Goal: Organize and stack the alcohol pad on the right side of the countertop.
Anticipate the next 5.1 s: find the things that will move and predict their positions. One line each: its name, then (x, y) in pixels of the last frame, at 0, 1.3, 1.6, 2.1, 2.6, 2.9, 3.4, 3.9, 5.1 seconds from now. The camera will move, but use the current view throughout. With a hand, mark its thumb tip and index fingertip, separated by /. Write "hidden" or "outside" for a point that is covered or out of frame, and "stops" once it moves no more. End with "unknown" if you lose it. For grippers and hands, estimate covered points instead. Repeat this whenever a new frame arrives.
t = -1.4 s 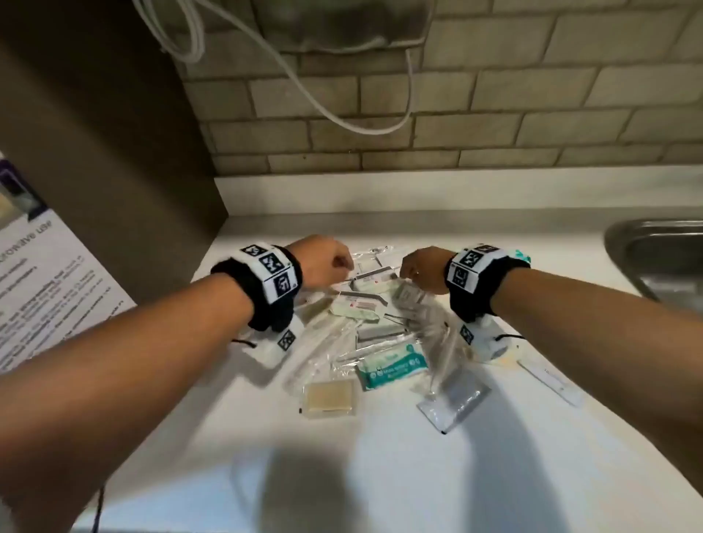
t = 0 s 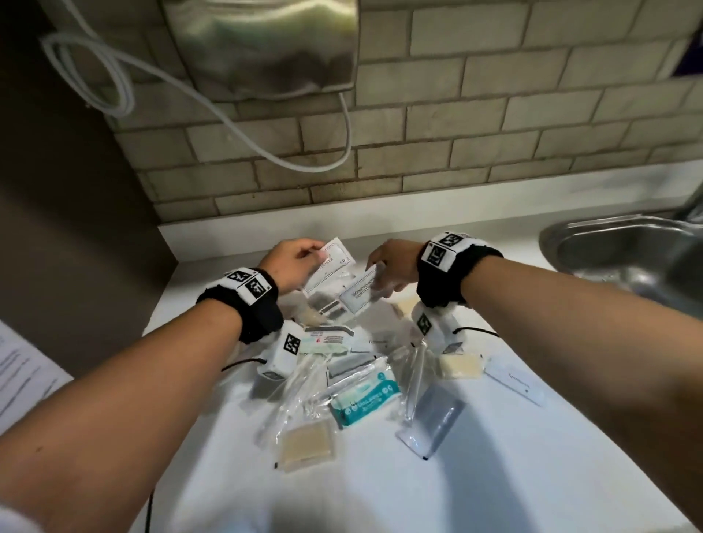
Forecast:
stack of white bordered sachets: (327, 265) (307, 250) (312, 256) (313, 259) (373, 291) (397, 310) (402, 315) (381, 302) (241, 292)
left hand: (325, 252)/(332, 249) (301, 258)/(293, 221) (302, 262)/(307, 236) (297, 263)/(310, 245) (357, 297)/(370, 274) (382, 313)/(396, 291) (386, 316)/(401, 294) (360, 304)/(380, 284) (213, 301)/(231, 267)
right hand: (375, 289)/(368, 273) (365, 303)/(356, 281) (354, 278)/(361, 281) (370, 295)/(390, 293) (446, 389)/(449, 386) (438, 395)/(421, 372) (441, 427)/(442, 413) (434, 298)/(422, 288) (245, 297)/(244, 272)

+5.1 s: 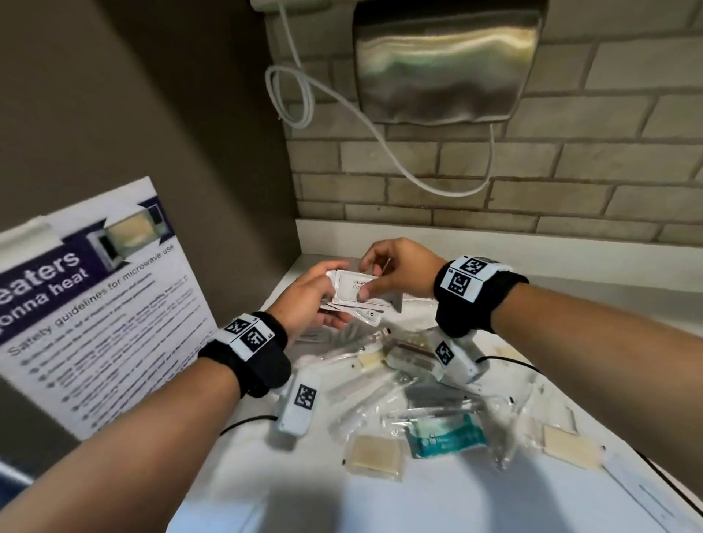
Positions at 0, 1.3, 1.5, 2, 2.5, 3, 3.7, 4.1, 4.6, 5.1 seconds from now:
stack of white bordered sachets: (354, 291) (292, 270) (300, 270) (314, 270) (370, 278) (462, 278) (474, 285) (420, 284) (382, 266) (377, 263)
teal alcohol pad packet: hidden (323, 322) (329, 323) (377, 295) (495, 327) (586, 340) (573, 339) (621, 368) stops
teal and white alcohol pad packet: (445, 434) (445, 434) (445, 434) (445, 434) (445, 434) (445, 434) (445, 434) (424, 440) (419, 316) (413, 284)
pale green pad packet: (414, 360) (414, 360) (414, 360) (414, 360) (414, 360) (414, 360) (414, 360) (414, 360) (414, 360) (426, 344)
left hand: (330, 293)/(351, 267) (281, 265)/(283, 254) (290, 265)/(292, 255) (303, 264)/(307, 253) (359, 271)/(365, 260) (450, 269)/(456, 258) (463, 278)/(467, 263) (409, 275)/(414, 262) (370, 259)/(373, 246) (366, 256)/(369, 244)
right hand: (357, 297)/(360, 274) (342, 331)/(319, 316) (348, 335)/(332, 322) (391, 310)/(389, 285) (507, 347)/(515, 323) (607, 351)/(608, 337) (566, 361)/(574, 335) (443, 462)/(422, 418) (416, 342)/(414, 314) (404, 319)/(410, 286)

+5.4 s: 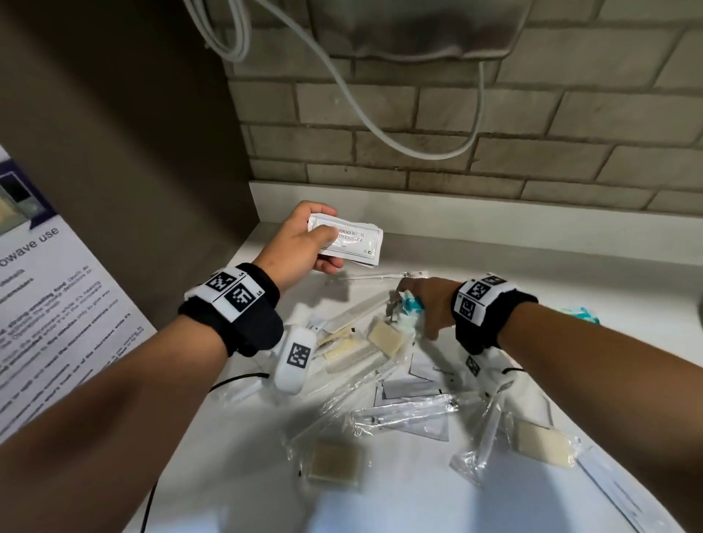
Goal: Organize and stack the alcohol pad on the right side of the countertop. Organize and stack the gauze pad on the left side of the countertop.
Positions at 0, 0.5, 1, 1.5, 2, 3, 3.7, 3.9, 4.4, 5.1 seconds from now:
stack of white bordered sachets: (346, 240) (419, 242) (537, 278) (506, 279) (491, 287) (372, 315) (351, 326) (306, 298) (263, 265) (257, 229)
teal and white alcohol pad packet: (410, 302) (470, 290) (621, 389) (579, 354) (563, 345) (615, 356) stops
pale green pad packet: (404, 319) (451, 304) (603, 409) (567, 369) (576, 371) (595, 374) stops
left hand: (333, 230)/(336, 215) (403, 233)/(409, 215) (521, 267)/(530, 249) (491, 268)/(499, 252) (480, 276)/(486, 260) (358, 303)/(372, 290) (304, 306)/(323, 299) (285, 263)/(313, 281) (256, 273)/(263, 254) (247, 229)/(242, 223)
right hand: (432, 338)/(406, 302) (464, 325)/(471, 289) (637, 434)/(650, 403) (580, 396)/(583, 341) (570, 383)/(563, 309) (419, 416)/(410, 404) (374, 314)/(359, 283) (332, 289)/(325, 262) (270, 294)/(282, 266) (259, 346)/(248, 312)

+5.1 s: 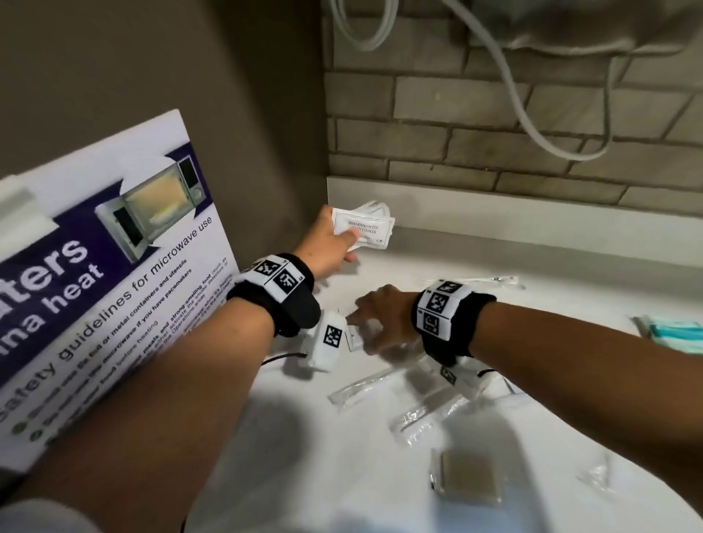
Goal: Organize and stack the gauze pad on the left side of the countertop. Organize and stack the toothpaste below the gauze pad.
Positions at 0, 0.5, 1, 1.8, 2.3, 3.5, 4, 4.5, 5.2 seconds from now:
stack of white bordered sachets: (364, 226) (392, 274) (387, 302) (379, 322) (378, 326) (362, 277) (367, 275) (372, 273) (364, 274)
stack of white toothpaste sachets: (356, 336) (446, 400) (443, 396) (443, 396) (443, 396) (443, 396) (443, 396) (443, 396) (447, 388)
left hand: (355, 226)/(348, 219) (385, 276)/(384, 267) (387, 314)/(388, 301) (360, 316)/(362, 298) (358, 321)/(362, 312) (350, 271)/(347, 255) (348, 288)/(356, 270) (349, 289)/(352, 249) (448, 395)/(446, 368)
right hand: (365, 348)/(344, 311) (463, 416)/(440, 388) (397, 337)/(399, 279) (403, 330)/(397, 321) (400, 333)/(399, 316) (367, 290)/(380, 267) (378, 297)/(382, 277) (388, 280)/(397, 245) (479, 400)/(466, 371)

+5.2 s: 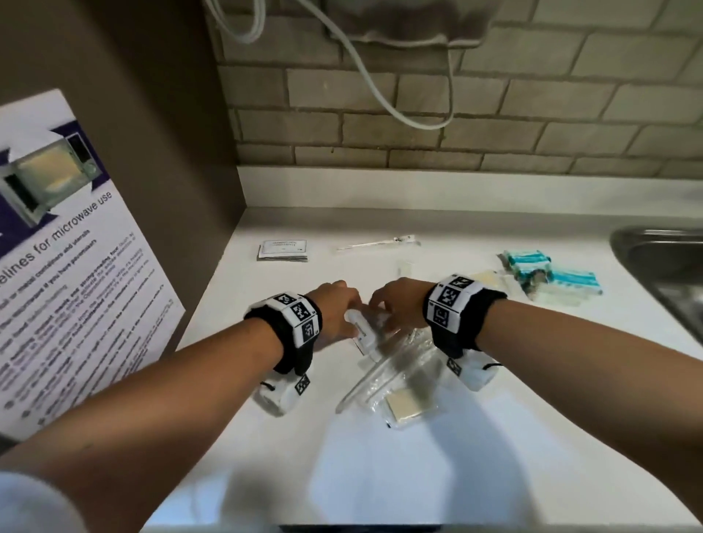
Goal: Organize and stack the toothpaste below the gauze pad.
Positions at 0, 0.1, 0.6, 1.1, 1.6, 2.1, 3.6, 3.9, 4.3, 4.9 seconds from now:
stack of white toothpaste sachets: (361, 329) (358, 326) (326, 261) (407, 251) (437, 219) (435, 221) (435, 246) (428, 248) (434, 244) (437, 241)
left hand: (361, 332)/(359, 312) (353, 328)/(351, 314) (312, 245)/(321, 243) (424, 245)/(414, 240) (426, 220)/(440, 208) (426, 221)/(438, 207) (428, 241)/(441, 231) (420, 242)/(432, 232) (426, 238)/(440, 229) (427, 237)/(450, 213)
right hand: (384, 330)/(375, 312) (381, 325)/(379, 315) (370, 307)/(366, 296) (420, 259)/(430, 247) (485, 283)/(476, 278) (453, 304)/(445, 266) (452, 311)/(453, 307) (459, 325)/(444, 308) (463, 320)/(445, 298) (456, 325)/(436, 295)

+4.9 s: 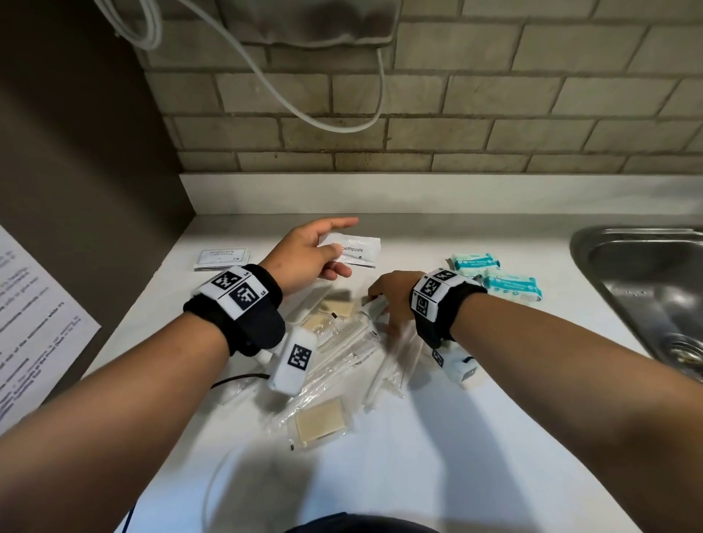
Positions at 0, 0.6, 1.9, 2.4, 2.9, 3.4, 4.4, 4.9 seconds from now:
stack of white toothpaste sachets: (351, 249) (337, 268) (341, 263) (333, 260) (329, 299) (271, 268) (208, 289) (210, 291)
left hand: (338, 246)/(360, 221) (323, 266)/(342, 251) (320, 263)/(336, 248) (318, 248)/(331, 252) (317, 301)/(327, 285) (280, 290)/(274, 251) (196, 307)/(210, 288) (187, 305)/(203, 290)
right hand: (385, 336)/(371, 303) (399, 276)/(395, 275) (359, 257)/(375, 235) (333, 275)/(332, 242) (329, 319)/(338, 302) (284, 288)/(290, 271) (211, 313)/(220, 299) (220, 304)/(227, 296)

